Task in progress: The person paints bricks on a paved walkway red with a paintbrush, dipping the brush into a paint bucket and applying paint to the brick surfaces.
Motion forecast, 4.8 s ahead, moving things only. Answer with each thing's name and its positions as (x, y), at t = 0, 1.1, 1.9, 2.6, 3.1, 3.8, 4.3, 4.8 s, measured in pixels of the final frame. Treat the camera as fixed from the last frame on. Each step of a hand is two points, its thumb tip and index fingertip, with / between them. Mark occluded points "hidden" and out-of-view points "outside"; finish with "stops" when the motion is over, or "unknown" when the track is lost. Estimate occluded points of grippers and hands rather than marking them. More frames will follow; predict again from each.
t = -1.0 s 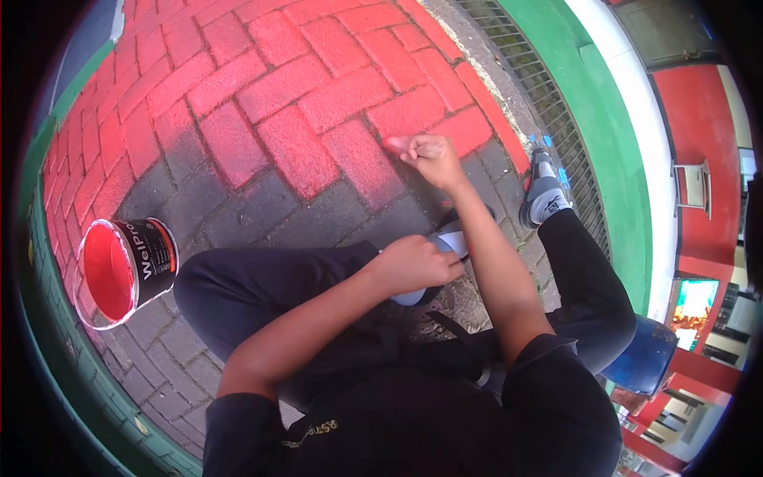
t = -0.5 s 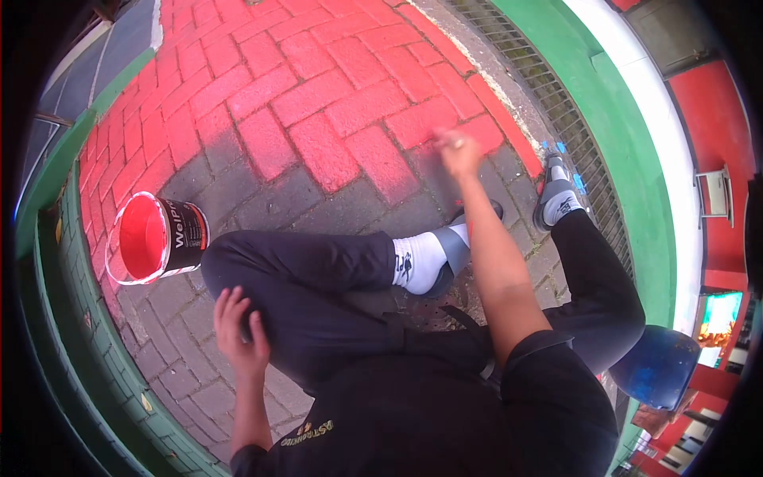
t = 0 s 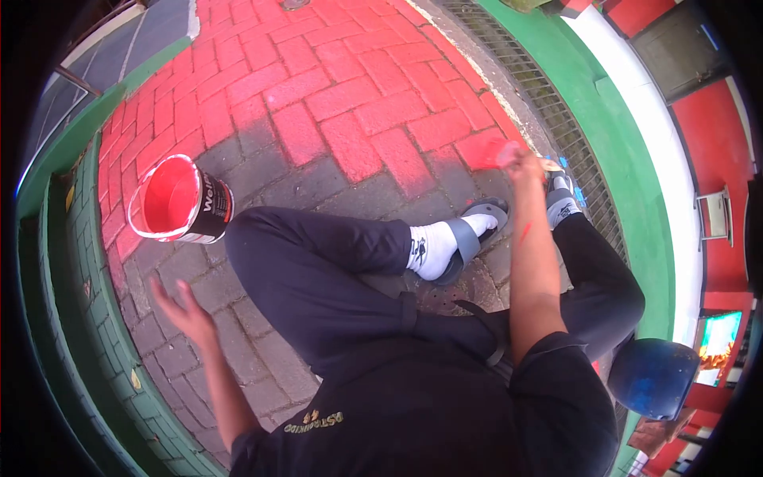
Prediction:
black bucket of red paint: (180, 202) (180, 202) (180, 202) (185, 200) (185, 197) (239, 206) (240, 218) (242, 218)
paintbrush with pale wooden handle: (516, 156) (493, 33) (553, 131) (476, 153) (505, 176) (293, 163) (235, 208) (242, 210)
left hand: (182, 280)/(156, 276) (273, 323)/(238, 322) (196, 267)/(198, 272) (135, 183)/(122, 204) (141, 176)/(136, 170) (187, 179)/(196, 159) (189, 171)/(198, 167) (192, 172)/(202, 167)
right hand: (517, 147)/(518, 144) outside/(496, 0) (574, 95)/(579, 87) (480, 150)/(487, 148) (503, 171)/(513, 173) (296, 173)/(315, 169) (244, 214)/(243, 211) (251, 216)/(251, 217)

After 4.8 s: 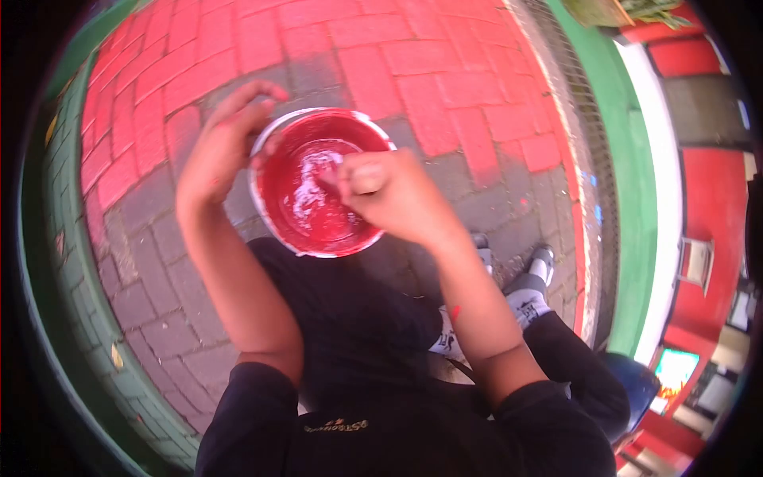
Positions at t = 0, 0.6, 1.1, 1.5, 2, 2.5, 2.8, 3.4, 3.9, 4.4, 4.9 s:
black bucket of red paint: (320, 182) (328, 184) (306, 195) (301, 197) (299, 201) (299, 198) (299, 201) (307, 198) (318, 194) stops
paintbrush with pale wooden handle: (346, 179) (435, 178) (544, 186) (539, 200) (530, 149) (552, 210) (535, 153) (544, 162) (539, 153) (533, 169) (540, 162)
left hand: (269, 103)/(285, 99) (272, 100)/(282, 102) (216, 88)/(225, 91) (219, 88)/(227, 92) (215, 89)/(223, 92) (211, 90)/(219, 92) (211, 89)/(219, 91) (240, 82)/(244, 88) (269, 88)/(276, 87) stops
right hand: (356, 190)/(363, 193) (448, 176)/(470, 171) (549, 188)/(555, 196) (547, 198)/(557, 205) (543, 136)/(540, 141) (567, 202)/(564, 202) (545, 144)/(544, 149) (556, 160)/(551, 160) (550, 154)/(544, 152) (550, 165)/(548, 169) (552, 162)/(548, 164)

